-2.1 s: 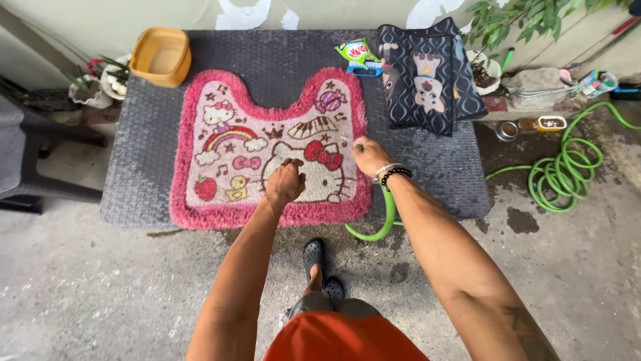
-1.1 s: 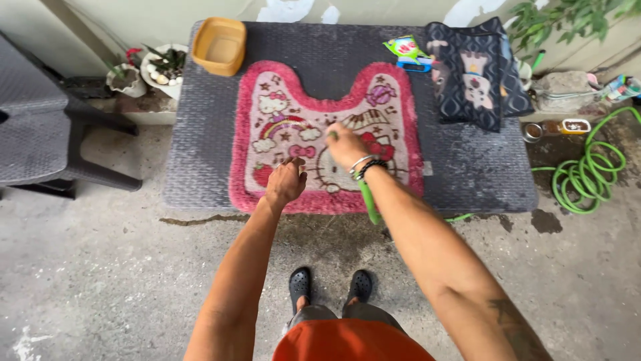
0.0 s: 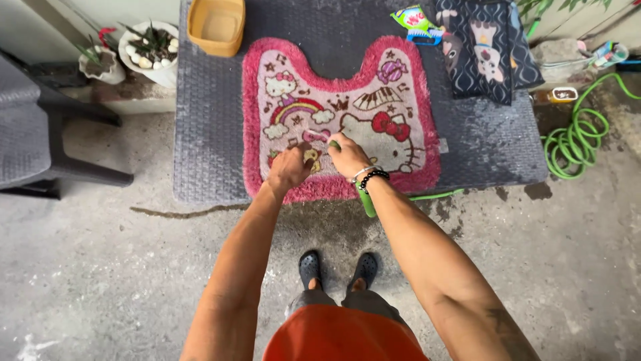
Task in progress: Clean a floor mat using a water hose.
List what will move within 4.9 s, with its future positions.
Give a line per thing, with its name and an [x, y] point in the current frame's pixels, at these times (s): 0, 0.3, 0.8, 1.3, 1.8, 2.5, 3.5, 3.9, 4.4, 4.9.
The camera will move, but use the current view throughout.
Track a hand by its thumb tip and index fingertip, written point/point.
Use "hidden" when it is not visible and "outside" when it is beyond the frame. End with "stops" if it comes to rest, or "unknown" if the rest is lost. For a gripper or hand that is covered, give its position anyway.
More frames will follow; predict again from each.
green garden hose: [367, 202] [357, 224] [436, 248] [430, 265] [393, 232] [374, 214] [465, 237] [477, 209] [470, 182] [447, 166]
left hand: [308, 161]/[307, 154] [295, 175]/[295, 166] [326, 195]/[326, 184] [336, 214]/[332, 204] [273, 200]/[275, 188] [295, 172]/[295, 162] [387, 185]/[383, 179] [393, 174]/[384, 176] [410, 135]/[409, 120] [381, 122]/[377, 116]
right hand: [331, 149]/[329, 147] [314, 187]/[313, 180] [413, 189]/[413, 189] [393, 212]/[388, 206] [295, 199]/[292, 196] [345, 157]/[346, 150] [451, 173]/[447, 174] [461, 142]/[462, 138] [453, 114]/[454, 111] [407, 104]/[403, 102]

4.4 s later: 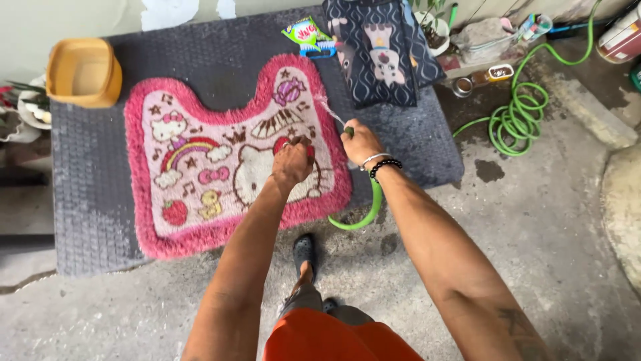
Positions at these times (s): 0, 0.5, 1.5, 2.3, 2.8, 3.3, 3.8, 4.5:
green garden hose: [376, 201] [357, 203] [316, 210] [342, 238] [321, 238] [334, 219] [346, 237] [417, 235]
left hand: [308, 162]/[305, 146] [281, 151]/[277, 145] [189, 205]/[190, 193] [212, 212]/[213, 205] [219, 212]/[222, 202] [181, 223]/[184, 216] [267, 206]/[267, 193] [476, 213]/[477, 217]
right hand: [344, 134]/[347, 130] [292, 132]/[292, 130] [231, 172]/[232, 170] [250, 218]/[251, 216] [238, 235]/[238, 231] [189, 223]/[188, 219] [301, 199]/[300, 185] [503, 191]/[500, 179]

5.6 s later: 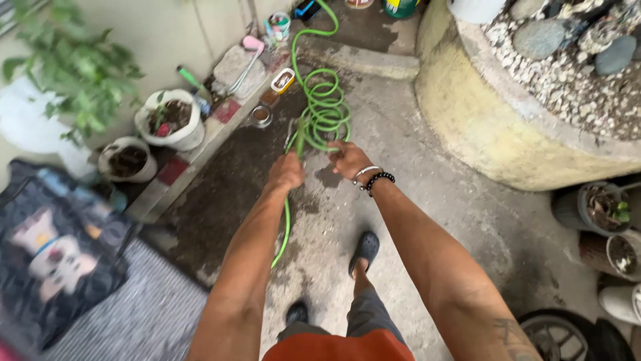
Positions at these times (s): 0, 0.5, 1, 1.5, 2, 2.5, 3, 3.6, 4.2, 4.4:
green garden hose: [287, 216] [293, 275] stops
left hand: [299, 168]/[294, 159] [353, 75]/[343, 70] [350, 29]/[345, 26] outside outside outside outside outside outside outside
right hand: [331, 156]/[328, 146] [385, 71]/[383, 57] [369, 17]/[366, 8] outside outside outside outside outside outside outside

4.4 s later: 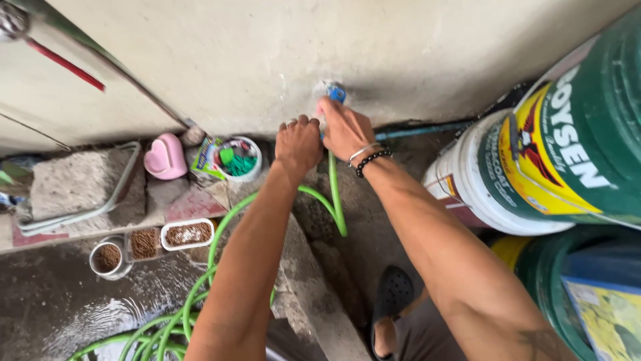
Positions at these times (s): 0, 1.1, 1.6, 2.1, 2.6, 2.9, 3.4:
blue faucet handle: [335, 94] [322, 120] [322, 120] hidden hidden hidden hidden
left hand: [320, 147]/[318, 130] [106, 294]/[90, 285] outside unknown
right hand: [334, 126]/[327, 113] [123, 267]/[107, 248] outside unknown

